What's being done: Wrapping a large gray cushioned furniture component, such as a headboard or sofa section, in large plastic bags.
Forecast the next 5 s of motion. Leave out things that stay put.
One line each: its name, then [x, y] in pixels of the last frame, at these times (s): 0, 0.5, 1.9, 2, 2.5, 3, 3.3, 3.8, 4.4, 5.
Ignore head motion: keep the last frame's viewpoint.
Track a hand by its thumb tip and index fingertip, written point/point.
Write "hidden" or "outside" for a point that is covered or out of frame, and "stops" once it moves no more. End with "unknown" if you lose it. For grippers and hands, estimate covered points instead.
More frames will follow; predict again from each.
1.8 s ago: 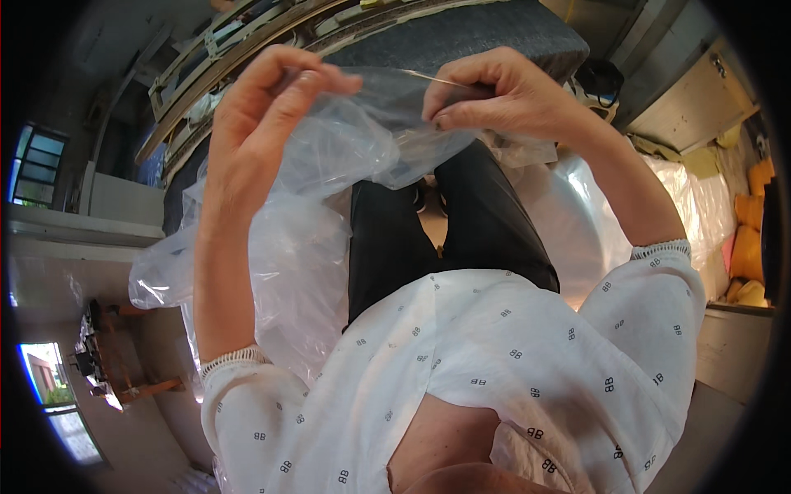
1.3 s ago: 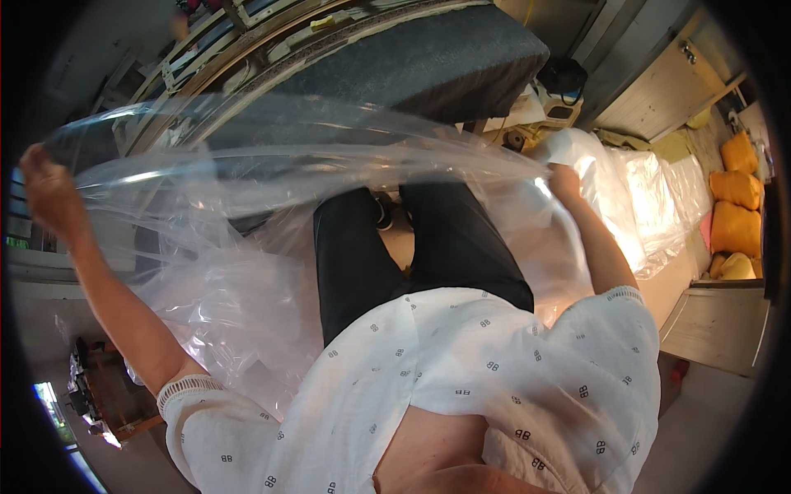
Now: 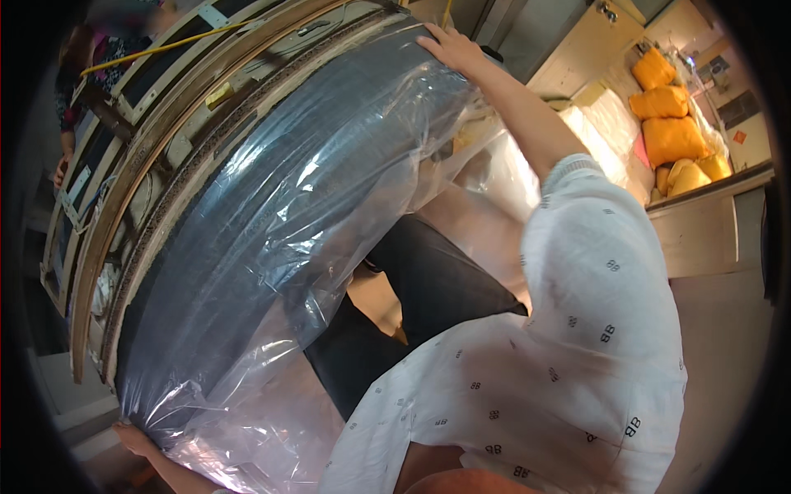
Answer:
large clear plastic bag: [284, 228] [457, 151] [505, 166] [505, 166] [505, 166] [505, 166] hidden hidden hidden hidden
large clear plastic bag: [494, 198] [495, 216] [528, 219] [532, 220] [555, 226] [426, 198] [306, 333] [305, 348] [301, 337] [260, 372]
left hand: [116, 417]/[113, 419] [247, 298]/[232, 265] [223, 231]/[209, 209] [246, 221]/[228, 195] [514, 237]/[510, 239] [205, 206]/[192, 210] [243, 455]/[232, 454] [198, 434]/[193, 423] [156, 300]/[157, 298] [142, 425]/[142, 426]
right hand: [423, 42]/[435, 32] [515, 126]/[511, 127] [598, 228]/[595, 224] [567, 203]/[564, 195] [537, 207]/[541, 192] [584, 272]/[585, 208] outside [248, 344]/[203, 339] [246, 352]/[195, 340] [261, 221]/[284, 215]

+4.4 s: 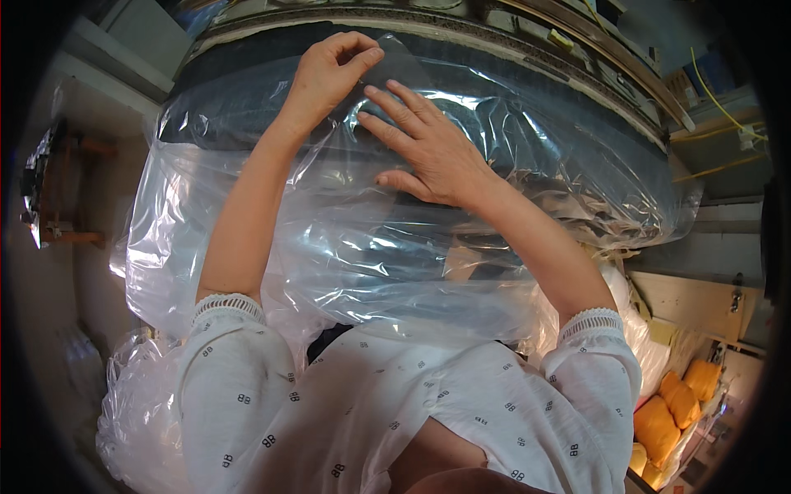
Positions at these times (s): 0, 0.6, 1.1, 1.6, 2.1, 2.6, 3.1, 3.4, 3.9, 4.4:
large clear plastic bag: [395, 216] [319, 204] [324, 187] [322, 191] [450, 229] [501, 204] [455, 203] [471, 210] [468, 220] [456, 218]
left hand: [379, 53]/[374, 53] [186, 101]/[182, 102] [190, 88]/[183, 89] [190, 76]/[193, 77] [194, 67]/[193, 60] [147, 100]/[143, 98] [96, 136]/[95, 141] [88, 166]/[87, 166] [94, 197]/[95, 196] [95, 205]/[97, 203]
right hand: [385, 173]/[371, 113] [539, 135]/[542, 150] [524, 126]/[536, 141] [520, 147]/[526, 158] [584, 306]/[588, 303] [708, 219]/[712, 216] [611, 183]/[619, 157] [623, 160]/[642, 142] [626, 184]/[643, 180] [610, 160]/[611, 159]

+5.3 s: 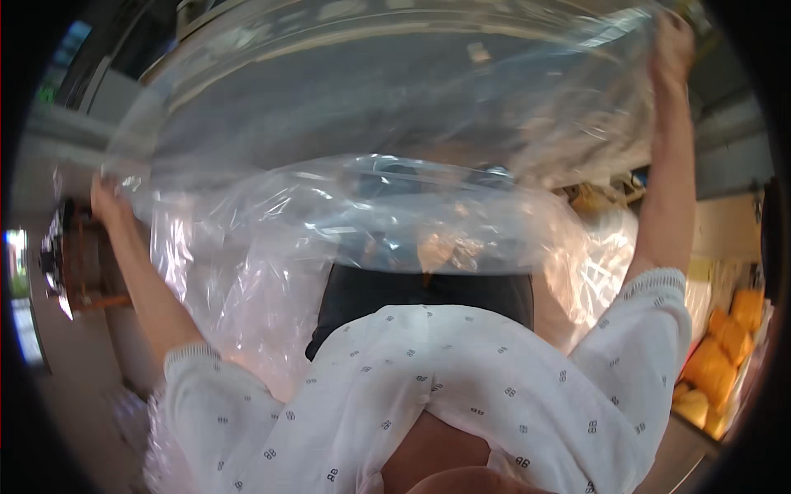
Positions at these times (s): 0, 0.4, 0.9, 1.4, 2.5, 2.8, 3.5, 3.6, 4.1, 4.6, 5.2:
large clear plastic bag: [389, 161] [362, 162] [368, 153] [356, 146] [482, 162] [485, 163] [461, 183] [457, 186] [421, 162] [413, 144] [416, 142]
left hand: [104, 185]/[111, 178] [182, 96]/[181, 98] [192, 84]/[190, 84] [162, 113]/[167, 109] [322, 88]/[317, 85] [262, 108]/[260, 110] [193, 242]/[188, 239] [206, 251]/[203, 247] [162, 131]/[162, 127] [207, 70]/[208, 72] [193, 84]/[195, 86]
right hand: [653, 13]/[648, 11] [621, 56]/[623, 57] [614, 46]/[619, 50] [631, 48]/[633, 51] [608, 102]/[623, 92] [598, 106]/[605, 84] [576, 79]/[573, 61] [580, 69]/[579, 57] [592, 32]/[596, 30] [583, 35]/[586, 36] [610, 39]/[612, 47]

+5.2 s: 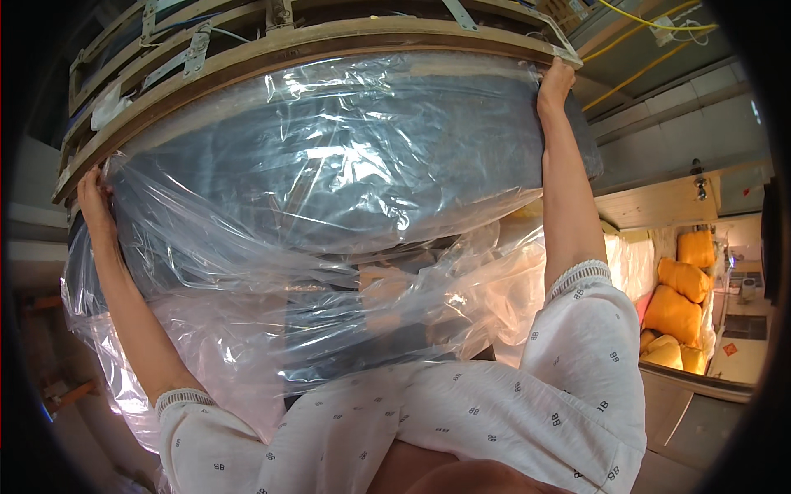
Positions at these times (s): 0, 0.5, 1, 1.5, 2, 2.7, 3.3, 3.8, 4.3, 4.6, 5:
large clear plastic bag: [346, 216] [348, 221] [297, 255] [319, 242] [251, 315] [366, 350] [428, 373] [420, 421] [406, 444] [392, 445] [370, 445]
left hand: [95, 168]/[98, 167] [89, 202]/[85, 196] [318, 104]/[305, 91] [130, 327]/[108, 330] [133, 352]/[133, 346] [428, 417]/[456, 416] [241, 429]/[230, 416] [401, 388]/[442, 383] [396, 422]/[390, 414] [364, 415]/[354, 411] [263, 420]/[246, 417]
right hand: [553, 58]/[552, 64] [528, 96]/[535, 93] [525, 160]/[526, 117] [511, 123]/[506, 98] [318, 357]/[304, 341] [453, 336]/[394, 247] [419, 343]/[398, 340] [423, 379]/[417, 367] [408, 392]/[414, 387] [403, 395]/[409, 402] [487, 342]/[516, 340]

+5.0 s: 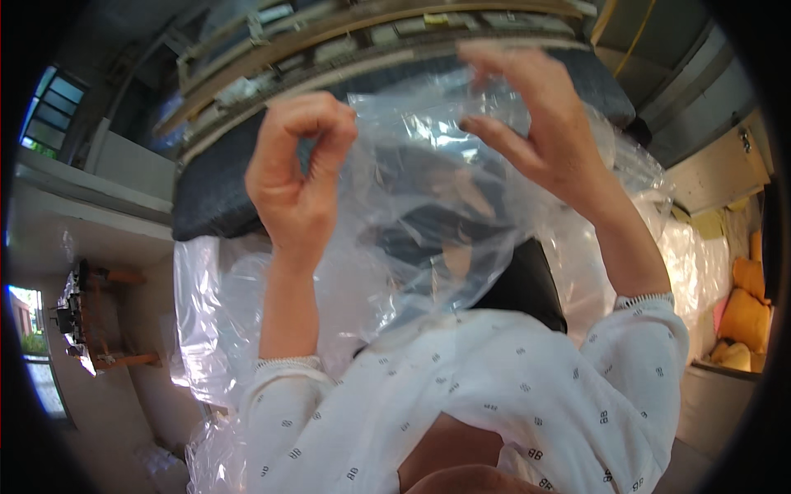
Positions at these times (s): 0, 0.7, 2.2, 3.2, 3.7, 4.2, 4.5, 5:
large clear plastic bag: [420, 198] [366, 261] [472, 181] [353, 240] [397, 256] [464, 244] [454, 234] [459, 228]
left hand: [355, 125]/[345, 122] [128, 262]/[127, 266] [162, 215]/[159, 223] [180, 169]/[178, 171] [180, 171]/[178, 173] [181, 175]/[183, 177] [168, 183]/[163, 184] [165, 191]/[163, 195]
right hand: [485, 100]/[492, 84] [562, 333]/[556, 339] [594, 79]/[598, 68] [348, 261]/[338, 239] [692, 151]/[684, 126] unknown

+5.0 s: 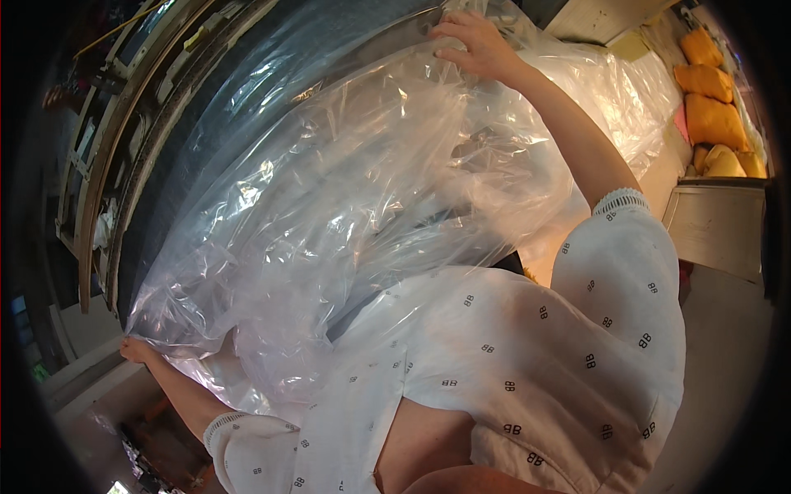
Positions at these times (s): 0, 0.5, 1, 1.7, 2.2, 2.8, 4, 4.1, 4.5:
large clear plastic bag: [346, 204] [330, 194] [312, 183] [260, 214] [260, 211] [250, 203] [223, 255] [225, 257] [231, 264]
left hand: [121, 333]/[123, 336] [126, 345]/[129, 345] [134, 386]/[135, 381] [107, 336]/[110, 333] [110, 279]/[112, 279] [112, 285]/[115, 289] [113, 352]/[113, 345] [114, 357]/[113, 350] [125, 367]/[123, 363]
right hand: [448, 55]/[441, 33] [435, 6]/[429, 6] outside outside outside outside outside outside outside

